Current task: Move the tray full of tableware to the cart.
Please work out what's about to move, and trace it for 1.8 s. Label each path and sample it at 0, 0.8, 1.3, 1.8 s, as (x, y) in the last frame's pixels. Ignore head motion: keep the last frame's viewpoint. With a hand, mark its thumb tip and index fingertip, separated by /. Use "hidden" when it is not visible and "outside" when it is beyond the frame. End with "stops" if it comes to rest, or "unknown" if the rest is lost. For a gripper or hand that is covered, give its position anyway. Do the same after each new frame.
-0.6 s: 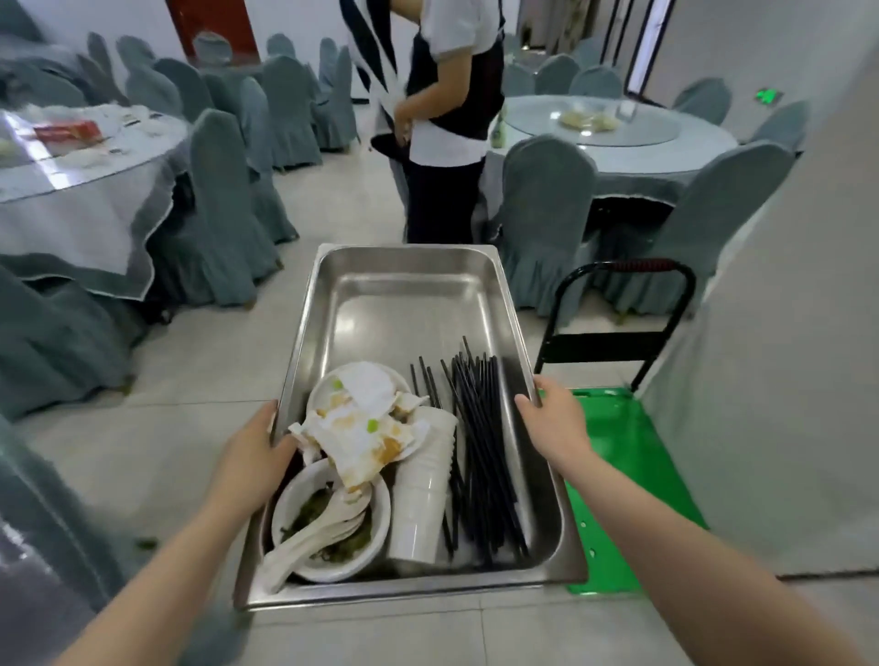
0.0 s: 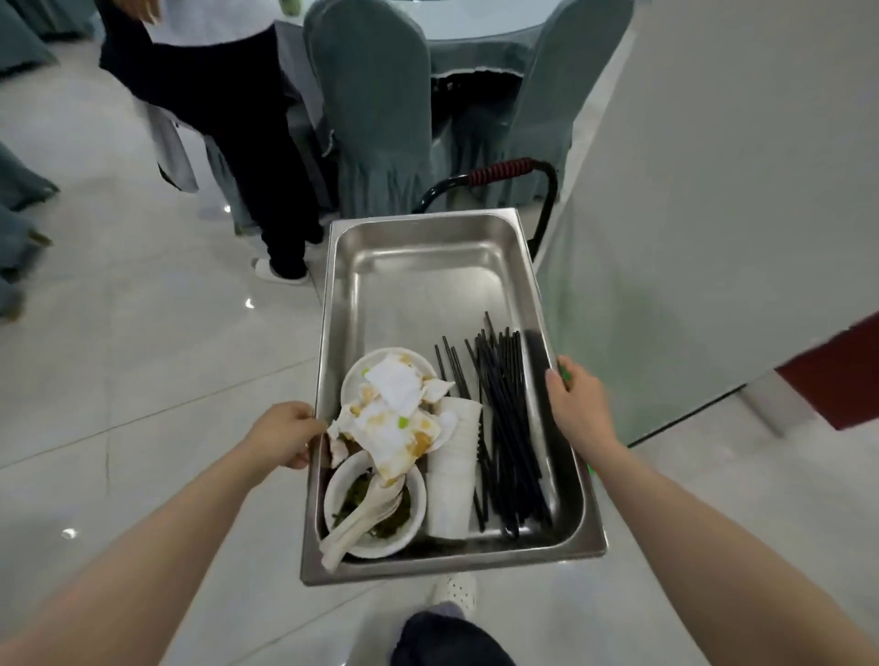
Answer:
steel tray of dirty tableware: (439, 384) (532, 346) (519, 380) (511, 398)
left hand: (316, 432)/(308, 433) (462, 374)/(457, 368) (468, 426)/(469, 423) (468, 443)/(470, 440)
right hand: (553, 373)/(548, 371) (604, 365)/(604, 363) (579, 377)/(576, 378) (564, 395)/(562, 395)

